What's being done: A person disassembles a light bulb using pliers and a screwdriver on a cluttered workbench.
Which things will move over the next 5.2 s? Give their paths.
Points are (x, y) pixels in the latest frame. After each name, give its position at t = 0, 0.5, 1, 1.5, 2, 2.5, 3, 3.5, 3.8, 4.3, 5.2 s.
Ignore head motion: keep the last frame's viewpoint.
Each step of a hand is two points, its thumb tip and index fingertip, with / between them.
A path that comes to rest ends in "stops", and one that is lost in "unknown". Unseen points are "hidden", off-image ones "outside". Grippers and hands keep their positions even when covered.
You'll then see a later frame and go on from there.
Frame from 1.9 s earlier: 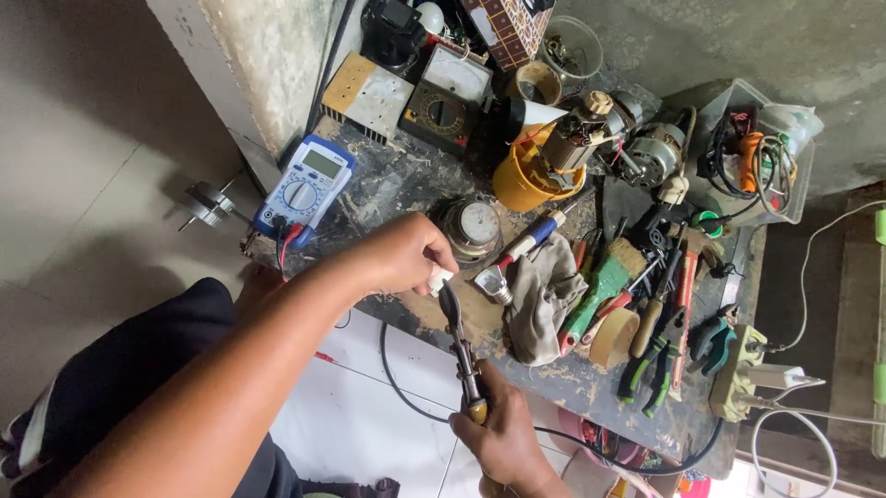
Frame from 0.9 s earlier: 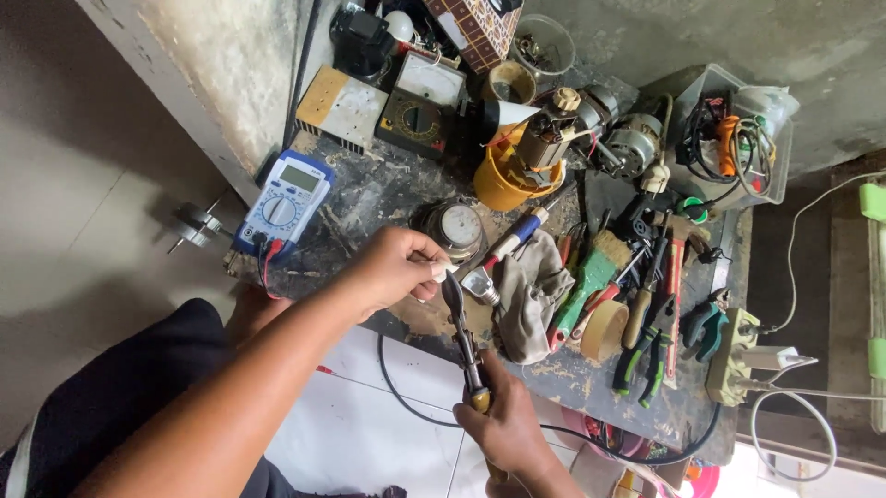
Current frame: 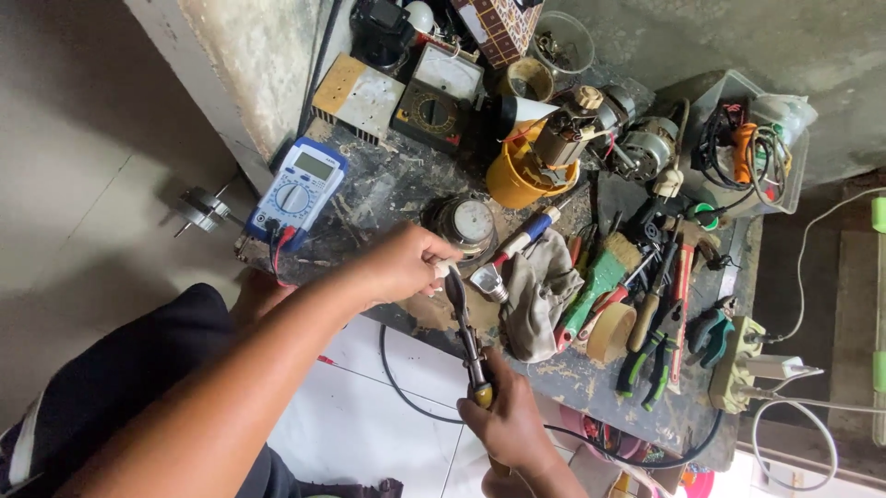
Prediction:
metal cutting pliers with yellow handles: (471, 349) (472, 350) (471, 352) (475, 349) (471, 352) (466, 355) (471, 352) (470, 352) (477, 347) (470, 354) (507, 340)
small white light bulb base piece: (442, 267) (442, 271) (440, 274) (445, 269) (439, 275) (427, 282) (430, 287) (436, 285) (440, 278) (439, 285) (440, 266)
left hand: (426, 274)/(460, 255) (429, 272)/(464, 262) (428, 276)/(462, 264) (430, 267)/(451, 259) (437, 279)/(448, 273) (419, 273)/(443, 278) (414, 276)/(441, 272) (420, 278)/(449, 264) (429, 278)/(448, 259) (424, 280)/(452, 261) (429, 259)/(444, 259)
right hand: (463, 403)/(477, 389) (470, 406)/(483, 394) (466, 405)/(481, 390) (469, 402)/(486, 392) (464, 407)/(479, 395) (470, 407)/(477, 396) (472, 409)/(483, 393) (471, 408)/(487, 397) (469, 405)/(482, 388) (465, 410)/(480, 398) (486, 395)/(499, 382)

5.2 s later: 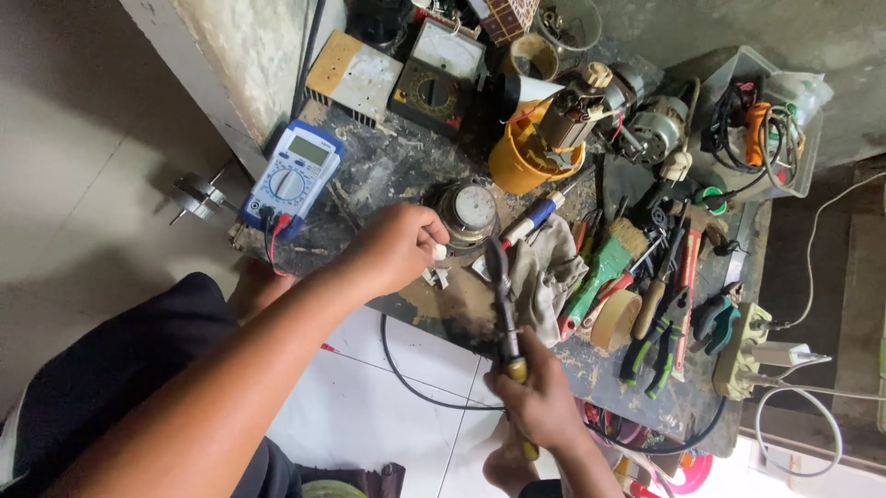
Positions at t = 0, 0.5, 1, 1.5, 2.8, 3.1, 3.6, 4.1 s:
metal cutting pliers with yellow handles: (508, 326) (591, 287) (565, 254) (555, 246) (558, 263) stops
small white light bulb base piece: (439, 252) (471, 243) (482, 233) (477, 230) (475, 213) stops
left hand: (428, 245)/(443, 245) (466, 244)/(467, 235) (477, 229)/(474, 227) (473, 229)/(470, 223) (467, 214)/(474, 214) (471, 208)/(468, 205) (463, 210)/(475, 206) (450, 202)/(470, 192)
right hand: (487, 382)/(501, 369) (554, 318)/(582, 301) (524, 296)/(582, 267) (518, 294)/(587, 258) (480, 231)/(475, 240) (471, 232)/(475, 230) (473, 228)/(471, 233) (473, 236)/(469, 224)

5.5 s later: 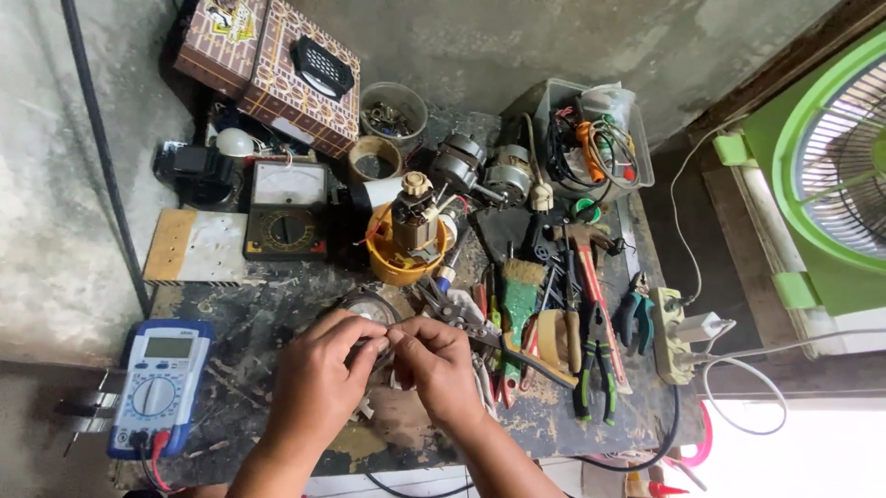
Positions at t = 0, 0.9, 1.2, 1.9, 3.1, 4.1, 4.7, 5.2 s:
small white light bulb base piece: (379, 329) (367, 320) (364, 321) stops
screwdriver with red and cream handle: (534, 332) (542, 326) (536, 329) (576, 315) (572, 331) (470, 308) (495, 324) (498, 315)
left hand: (382, 339)/(382, 334) (356, 313)/(362, 308) (354, 320)/(365, 316) (353, 317)/(359, 316) (356, 319)/(361, 317) (367, 322)/(366, 306) (389, 311)/(386, 303) (353, 302)/(355, 294)
right hand: (392, 332)/(387, 350) (529, 354)/(530, 331) (536, 372)/(522, 330) (586, 329)/(592, 311) (569, 316)/(657, 301) (467, 294)/(534, 262) (487, 314)/(554, 288) (498, 304)/(559, 278)

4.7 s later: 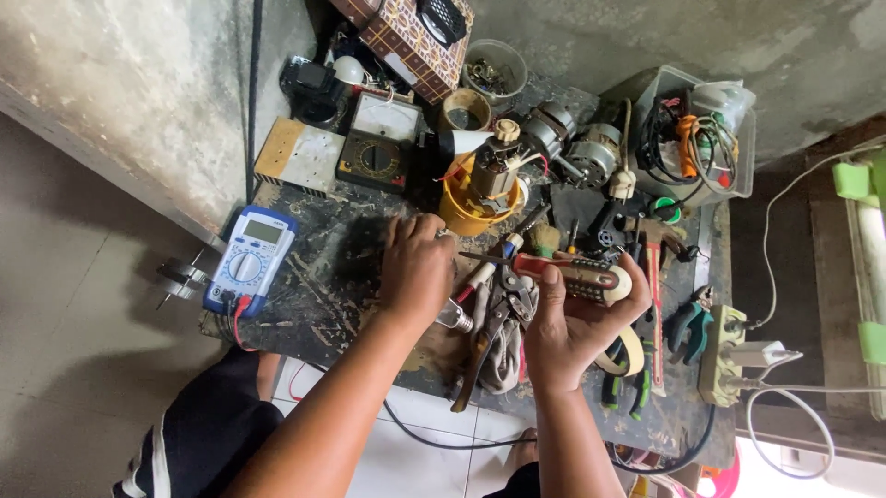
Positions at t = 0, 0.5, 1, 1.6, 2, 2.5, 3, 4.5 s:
screwdriver with red and cream handle: (556, 273) (558, 270) (534, 267) (534, 270) (532, 270) (530, 272) (521, 283) (563, 273)
left hand: (448, 257)/(448, 249) (422, 236)/(426, 228) (406, 243)/(419, 236) (422, 252)/(436, 248) (424, 254)/(433, 249) (421, 245)/(430, 239) (424, 242)/(425, 238) (432, 265)/(448, 247)
right hand: (547, 270)/(620, 261) (559, 266)/(627, 255) (530, 267)/(600, 251) (530, 270)/(595, 253) (531, 271)/(594, 253) (528, 272)/(595, 256) (511, 285)/(579, 271) (584, 270)/(625, 262)

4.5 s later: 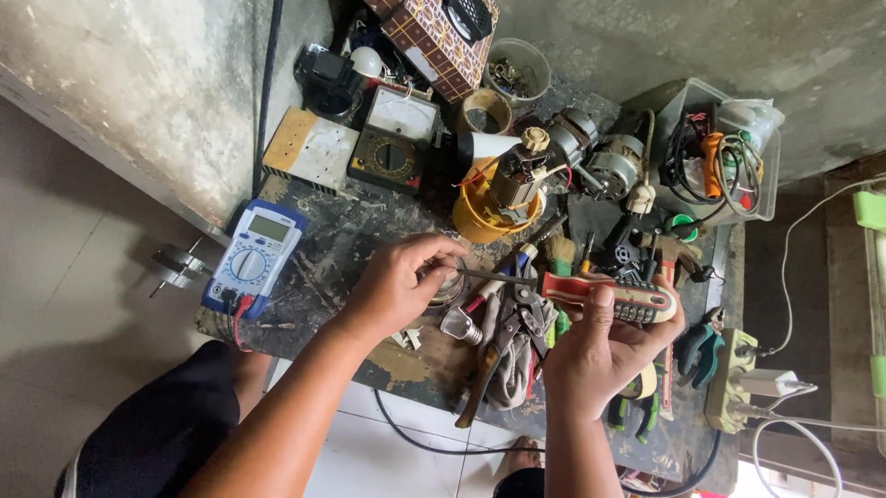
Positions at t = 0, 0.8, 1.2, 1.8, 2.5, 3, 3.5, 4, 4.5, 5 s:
screwdriver with red and cream handle: (587, 292) (583, 287) (586, 284) (590, 288) (585, 291) (581, 288) (555, 268) (536, 257) (509, 238) (499, 233)
left hand: (447, 273)/(465, 256) (452, 279)/(476, 260) (447, 280)/(469, 257) (437, 275)/(447, 258) (431, 274)/(435, 275) (436, 284)/(443, 277) (440, 284)/(444, 264) (432, 279)/(447, 260) (457, 266)/(472, 256) (455, 262)/(474, 257)
right hand: (611, 292)/(653, 285) (610, 290)/(652, 279) (608, 286)/(656, 266) (613, 289)/(664, 271) (606, 291)/(662, 275) (592, 285)/(659, 269) (560, 263)/(644, 235) (533, 253)/(623, 216) (485, 240)/(565, 191) (473, 236)/(560, 180)

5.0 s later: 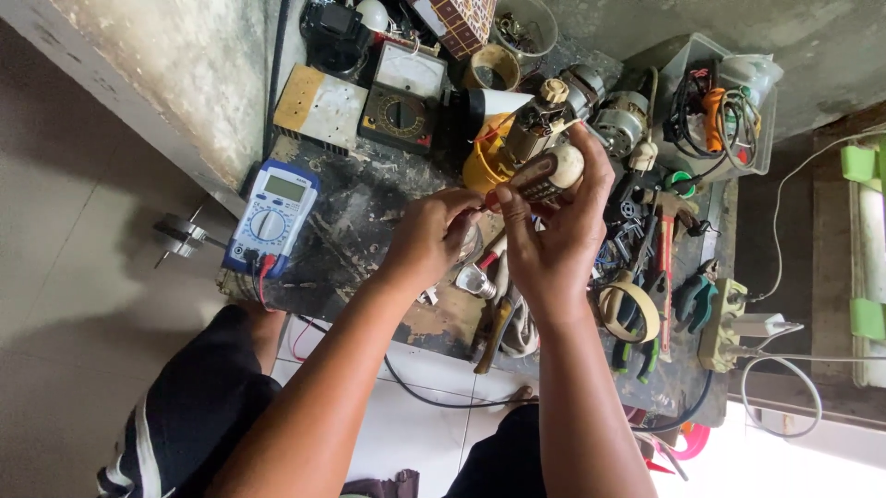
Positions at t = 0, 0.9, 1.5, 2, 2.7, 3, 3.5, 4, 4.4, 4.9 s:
screwdriver with red and cream handle: (532, 180) (515, 180) (478, 195) (489, 183) (492, 210) (489, 214) (506, 223) (544, 256) (545, 270) (535, 280)
left hand: (475, 216)/(494, 211) (483, 214)/(493, 211) (465, 211)/(471, 214) (465, 214)/(478, 206) (449, 230)/(465, 210) (453, 230)/(467, 206) (450, 234)/(467, 205) (445, 238)/(452, 227) (440, 231)/(453, 224) (432, 219)/(446, 203)
right hand: (505, 184)/(593, 125) (489, 197)/(553, 132) (411, 84)/(449, 24) (511, 168)/(492, 146) (509, 168)/(535, 169) (508, 168)/(517, 188) (522, 211)/(546, 202) (549, 273)/(574, 239) (563, 280)/(583, 265) (545, 303)/(569, 300)

